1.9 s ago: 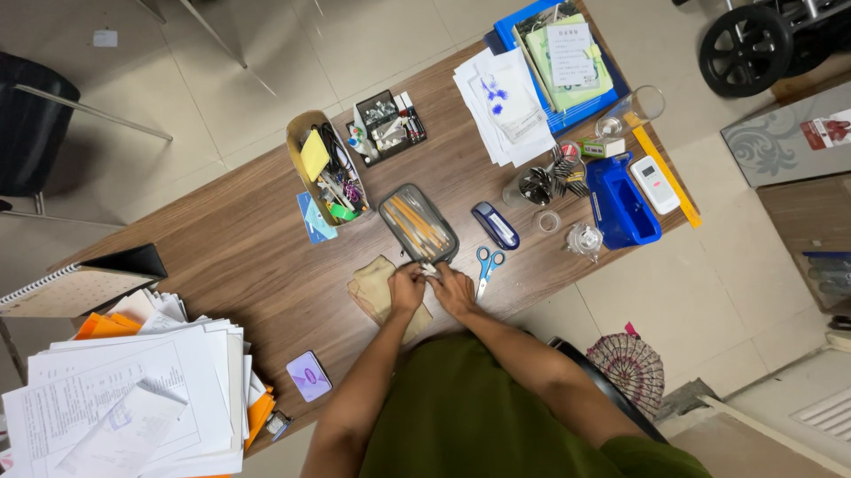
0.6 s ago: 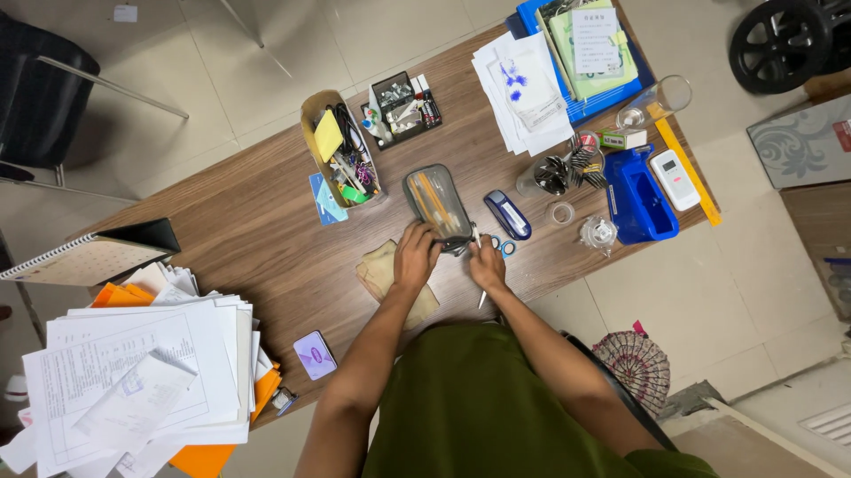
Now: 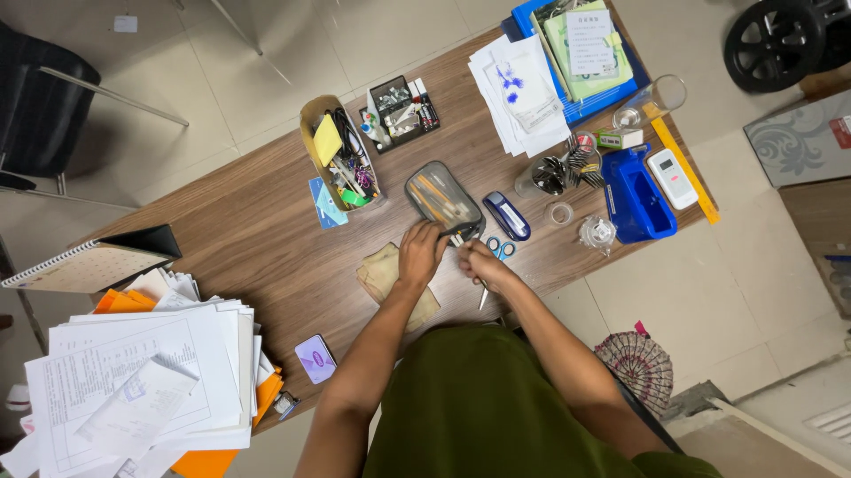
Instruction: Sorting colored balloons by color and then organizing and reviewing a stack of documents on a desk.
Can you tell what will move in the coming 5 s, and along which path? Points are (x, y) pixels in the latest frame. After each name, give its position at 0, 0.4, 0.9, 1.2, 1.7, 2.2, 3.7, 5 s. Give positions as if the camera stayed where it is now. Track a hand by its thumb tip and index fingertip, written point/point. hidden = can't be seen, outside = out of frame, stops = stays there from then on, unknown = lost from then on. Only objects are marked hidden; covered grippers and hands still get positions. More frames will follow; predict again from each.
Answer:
gray mesh pencil case: (444, 202) (442, 198) (441, 200) (442, 199) (442, 204) (437, 211) (434, 227) (461, 242)
left hand: (447, 236)/(442, 228) (446, 239)/(442, 232) (446, 243)/(443, 234) (448, 243)/(446, 235) (446, 248)/(442, 240) (448, 248)/(433, 245) (450, 272)/(436, 259) (436, 282)/(417, 260)
right hand: (461, 249)/(461, 250) (454, 256)/(451, 240) (455, 242)/(472, 240) (461, 240)/(464, 239) (469, 242)/(485, 228) (471, 247)/(474, 244) (449, 250)/(455, 255) (482, 268)/(490, 240)

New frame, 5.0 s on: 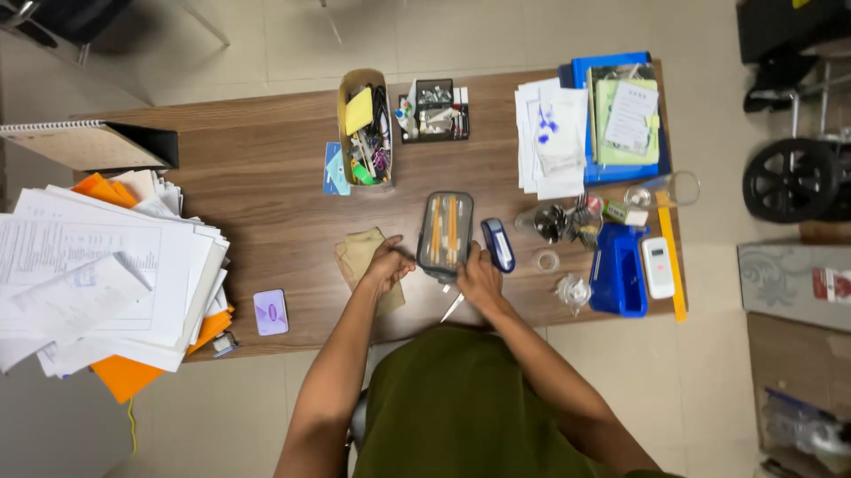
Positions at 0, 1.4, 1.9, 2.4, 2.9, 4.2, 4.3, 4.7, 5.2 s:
gray mesh pencil case: (445, 234) (502, 108) stops
bundle of ink-stained white envelopes: (552, 138) (552, 138) (558, 126) (560, 125) (557, 128) (559, 139) (561, 138) (565, 105) (482, 138)
left hand: (409, 263)/(400, 237) (482, 200)/(481, 194) (543, 148)/(539, 134) (582, 151)/(556, 115) (582, 149)/(562, 124) (579, 149)/(563, 128) (577, 147)/(562, 122) (562, 94)/(536, 73) (470, 146)/(466, 136)
right hand: (455, 263)/(471, 239) (513, 140)/(505, 131) (566, 120)/(588, 76) (566, 104)/(555, 45) (562, 104)/(547, 63) (560, 101)/(542, 77) (564, 100)/(547, 79) (573, 72)/(547, 48) (487, 64)/(473, 37)

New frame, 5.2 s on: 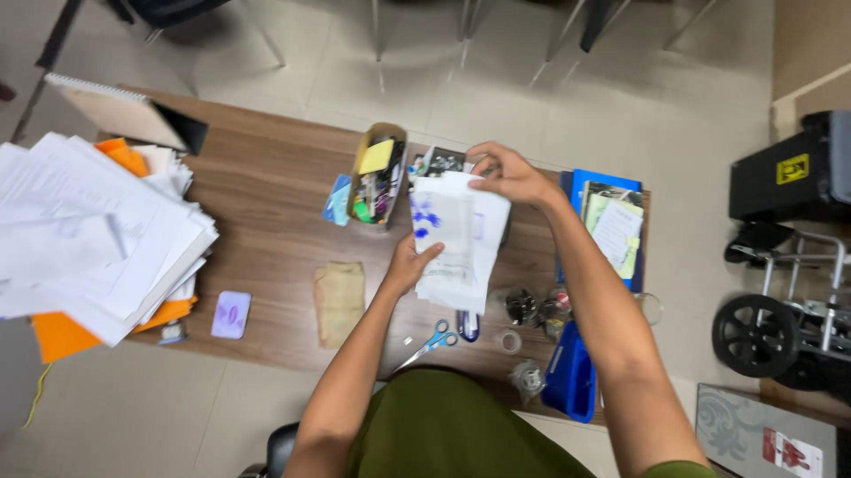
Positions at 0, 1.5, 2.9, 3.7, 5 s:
bundle of ink-stained white envelopes: (457, 240) (219, 327) outside outside outside
left hand: (442, 246)/(442, 235) (213, 313)/(212, 296) outside outside outside
right hand: (472, 186)/(468, 158) (242, 326)/(241, 299) outside outside outside

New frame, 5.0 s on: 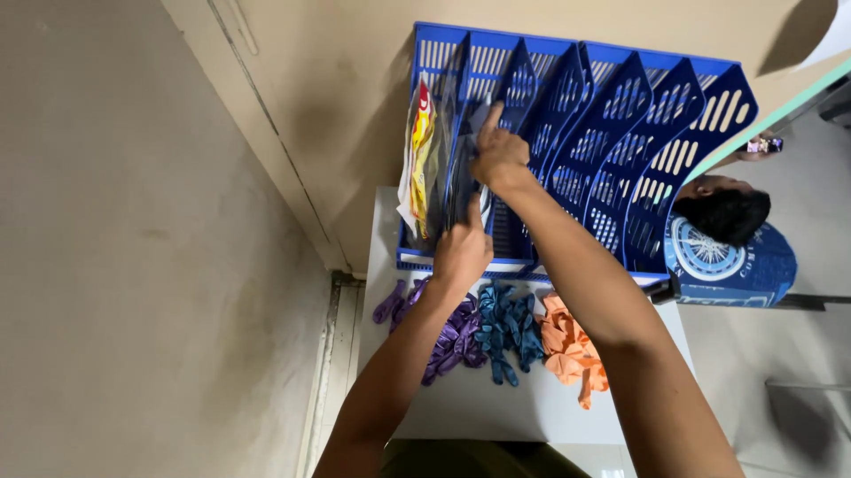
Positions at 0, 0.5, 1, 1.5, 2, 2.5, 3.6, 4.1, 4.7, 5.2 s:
bundle of ink-stained white envelopes: (477, 166) (473, 179) (456, 188) (459, 195) (479, 179) stops
blue plastic file organizer: (565, 153) (565, 153) (565, 153) (565, 153) (565, 130) (557, 132) (544, 133) (558, 131) (548, 174) (548, 174)
left hand: (484, 235)/(469, 191) (491, 242)/(480, 208) (483, 249)/(470, 206) (470, 241)/(453, 209) (476, 248)/(480, 234) (466, 254)/(483, 238) (468, 249)/(469, 243) (466, 246)/(470, 236) (471, 277)/(475, 267) (557, 373)/(564, 363)
right hand: (471, 164)/(504, 101) (470, 162)/(476, 148) (467, 194)/(464, 162) (470, 191)/(462, 156) (639, 209)/(684, 201) (631, 203)/(659, 193) (666, 250)/(663, 220) (660, 250)/(662, 224) (667, 278)/(667, 267) (691, 378)/(696, 364)

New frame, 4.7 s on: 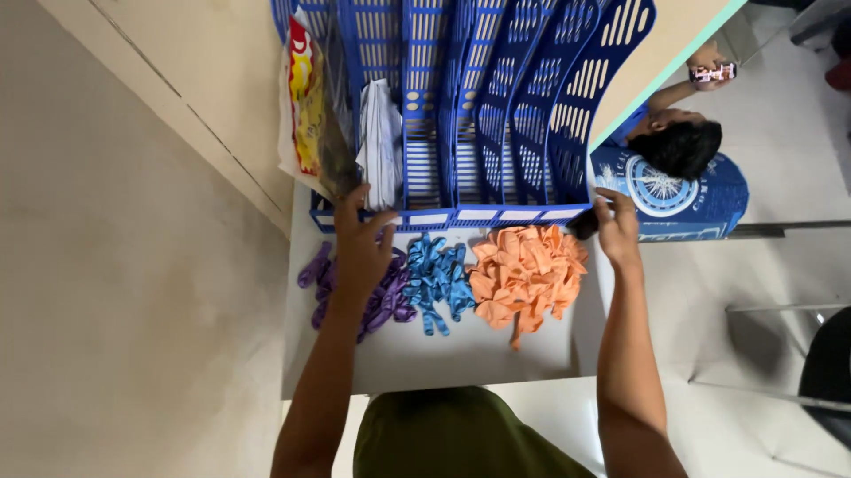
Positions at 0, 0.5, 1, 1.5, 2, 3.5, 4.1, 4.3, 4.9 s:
left hand: (392, 225)/(393, 214) (477, 307)/(481, 297) outside outside outside outside outside outside outside
right hand: (600, 200)/(601, 189) (612, 294)/(616, 281) outside outside outside outside outside outside outside

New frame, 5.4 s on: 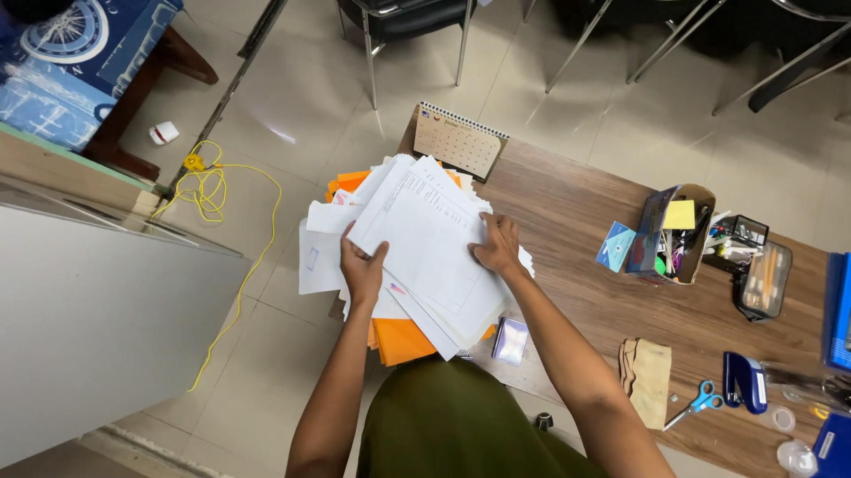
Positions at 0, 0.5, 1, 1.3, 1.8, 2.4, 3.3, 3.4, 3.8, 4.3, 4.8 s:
folded white paper: (432, 259) (433, 257) (434, 253) (443, 251) (530, 288) (629, 325) hidden hidden hidden hidden hidden
white printed form sheets: (425, 236) (429, 233) (430, 230) (434, 223) (525, 206) (633, 276) (591, 302) (589, 300) stops
small purple tin: (511, 341) (511, 341) (511, 341) (511, 341) (511, 341) (511, 341) (511, 341) (511, 341) (536, 290) (535, 291) (551, 291)
left hand: (386, 248)/(355, 224) (400, 254)/(390, 247) (416, 252)/(403, 239) (413, 248)/(404, 237) (497, 269)/(495, 256) (606, 307)/(599, 296) (577, 272)/(566, 262) (580, 280)/(566, 263) (541, 319)/(544, 283) (539, 305)/(522, 264) (550, 297)/(542, 284)
right hand: (470, 248)/(483, 213) (472, 246)/(488, 218) (473, 248)/(487, 225) (478, 243)/(491, 224) (594, 246)/(565, 237) (716, 336)/(664, 308) (612, 336)/(630, 296) (609, 337)/(620, 299) (614, 334)/(626, 298) (616, 331)/(627, 293) (611, 315)/(622, 290)

